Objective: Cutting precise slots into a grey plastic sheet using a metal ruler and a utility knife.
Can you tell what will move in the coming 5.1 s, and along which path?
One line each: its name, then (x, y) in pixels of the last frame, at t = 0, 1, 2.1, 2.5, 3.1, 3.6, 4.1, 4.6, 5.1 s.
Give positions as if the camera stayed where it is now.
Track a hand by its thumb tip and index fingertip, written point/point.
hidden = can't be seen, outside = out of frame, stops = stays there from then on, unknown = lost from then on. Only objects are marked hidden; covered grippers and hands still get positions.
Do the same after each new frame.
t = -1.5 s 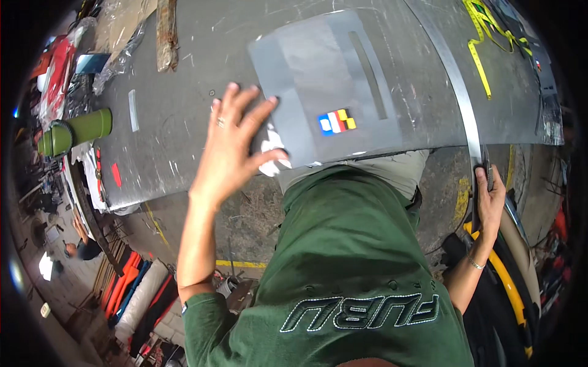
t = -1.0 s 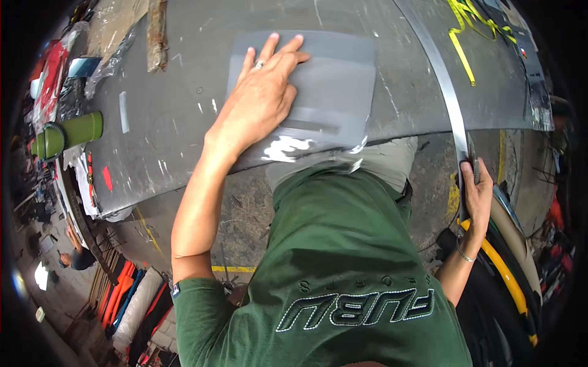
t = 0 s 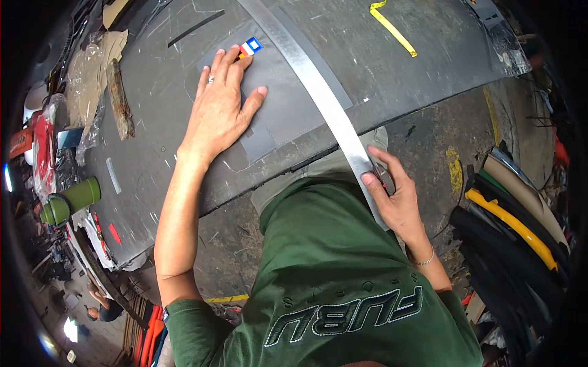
utility knife: (383, 174) (372, 130) (373, 137) (379, 136) (376, 135) (377, 142) stops
left hand: (266, 88)/(250, 55) (278, 50)/(264, 24) (297, 68)/(269, 26) (277, 52)/(268, 25) (300, 70)/(269, 23) (303, 82)/(269, 25) stops
right hand: (368, 172)/(374, 160) (363, 145)/(351, 150) (356, 141)/(349, 152) (361, 139)/(355, 151) (356, 144)/(352, 153) (353, 147)/(354, 154) (355, 144)/(355, 156) stops

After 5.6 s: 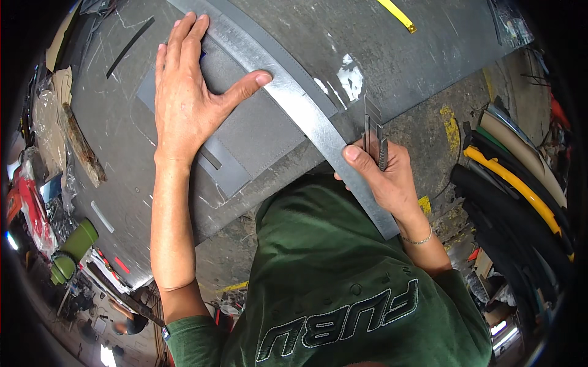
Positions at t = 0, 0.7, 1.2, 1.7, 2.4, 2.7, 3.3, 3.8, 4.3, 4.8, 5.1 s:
long metal ruler: (298, 107) (298, 106) (286, 91) (281, 86) (282, 86) (282, 85) (282, 85) (281, 84) (284, 87) (295, 100) (302, 103)
utility knife: (375, 141) (376, 141) (375, 139) (375, 140) (376, 140) (376, 140) (375, 141) (375, 140) (369, 132) (369, 127) (365, 124)
right hand: (348, 147)/(347, 160) (347, 148)/(348, 161) (349, 146)/(352, 164) (351, 147)/(353, 162) (352, 147)/(354, 164) (352, 146)/(353, 165) (352, 148)/(352, 164) (350, 146)/(351, 161) (346, 144)/(346, 154) (346, 141)/(344, 152) (342, 135)/(340, 144)

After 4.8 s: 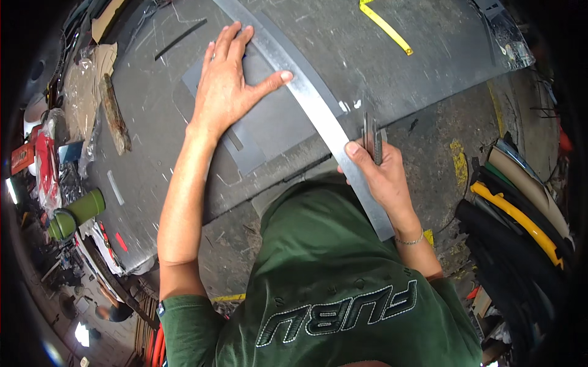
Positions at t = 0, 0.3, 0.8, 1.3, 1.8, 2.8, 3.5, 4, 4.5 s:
long metal ruler: (312, 106) (318, 110) (320, 118) (322, 121) (324, 121) (324, 122) (325, 121) (321, 117) (322, 116)
utility knife: (372, 136) (369, 132) (364, 130) (364, 125) (365, 125) (367, 124) (368, 124) (369, 129) (371, 134)
left hand: (292, 82)/(250, 29) (287, 75)/(249, 23) (298, 99)/(251, 30) unknown
right hand: (351, 144)/(349, 157) (348, 139)/(346, 150) (345, 136)/(341, 147) (344, 136)/(339, 145) (345, 136)/(340, 146) (347, 137)/(343, 147) (348, 137)/(344, 147) (347, 140)/(345, 151) (354, 144)/(356, 150)

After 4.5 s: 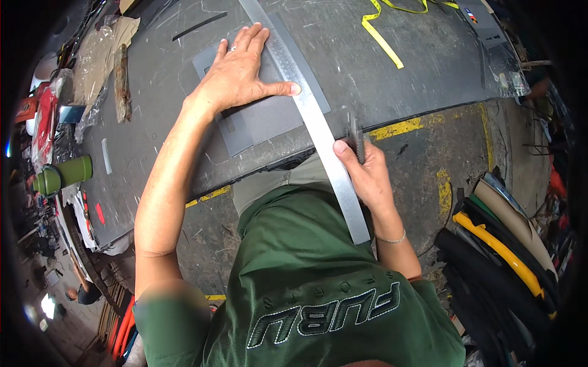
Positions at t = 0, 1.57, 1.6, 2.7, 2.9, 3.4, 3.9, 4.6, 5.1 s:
long metal ruler: (312, 116) (313, 108) (313, 109) (321, 111) (324, 113) (322, 123) stops
utility knife: (356, 138) (291, 44) (291, 44) (326, 106) (332, 115) (406, 120) (332, 61) (314, 74) (314, 75)
left hand: (295, 98)/(264, 30) (304, 101)/(271, 33) (304, 102)/(271, 32) (305, 94)/(267, 33) (307, 96)/(268, 34) (298, 92)/(261, 31) (298, 94)/(263, 30) (303, 96)/(259, 31) unknown
right hand: (339, 144)/(340, 152) (313, 66)/(301, 36) (313, 66)/(299, 35) (352, 141)/(335, 96) (356, 150)/(343, 106) (414, 139)/(417, 104) outside outside/(283, 32) outside/(284, 32)

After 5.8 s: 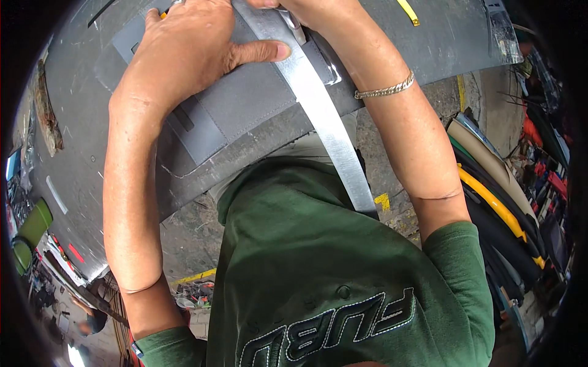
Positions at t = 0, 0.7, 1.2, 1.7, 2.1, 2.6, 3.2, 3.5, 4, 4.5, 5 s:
grey plastic sheet with flag patch: (231, 77) (231, 77) (215, 54) (192, 40) (196, 58) (250, 23) stops
long metal ruler: (307, 88) (301, 77) (289, 57) (326, 38) (362, 31) (362, 17) (385, 21) (326, 32) (237, 83) (241, 86) (241, 88)
utility knife: (293, 24) (367, 94) (401, 140) (400, 141) (444, 100) (423, 132) (440, 170) (402, 177) (344, 173) (347, 166) (349, 168)
left hand: (281, 58)/outside (279, 59)/outside (231, 32)/outside (187, 44)/(162, 16) (174, 113)/(150, 76) (154, 131)/(117, 85) (205, 106)/(155, 58) (208, 108)/(154, 60) (204, 80)/(144, 36) (211, 71)/(156, 32) (204, 66)/(156, 31)

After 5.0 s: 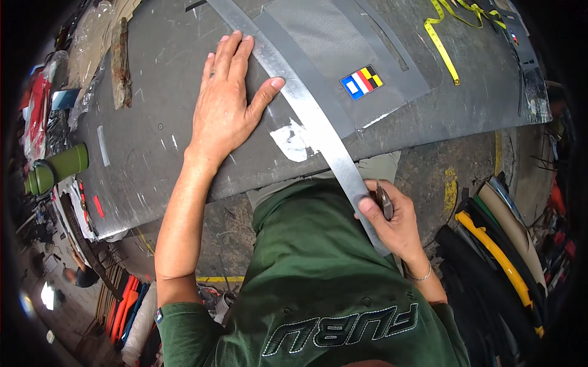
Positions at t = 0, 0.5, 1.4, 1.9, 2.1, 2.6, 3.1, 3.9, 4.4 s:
long metal ruler: (308, 112) (311, 115) (313, 115) (308, 115) (310, 115) (278, 117) (305, 120) (309, 118) (311, 119)
utility knife: (384, 200) (390, 161) (392, 162) (389, 161) (391, 165) (323, 229) (377, 181) (387, 169) (388, 169)
left hand: (286, 83)/(251, 40) (293, 94)/(254, 40) (294, 99)/(253, 41) (291, 94)/(252, 40) (289, 90)/(253, 40) (239, 72)/(235, 30) (292, 95)/(244, 39) (295, 101)/(246, 39) (297, 105)/(249, 39)
right hand: (362, 202)/(363, 193) (357, 171)/(357, 170) (356, 172)/(359, 172) (353, 172)/(355, 173) (355, 172)/(358, 172) (339, 212)/(341, 192) (352, 180)/(358, 176) (355, 173)/(356, 173) (357, 173)/(357, 171)

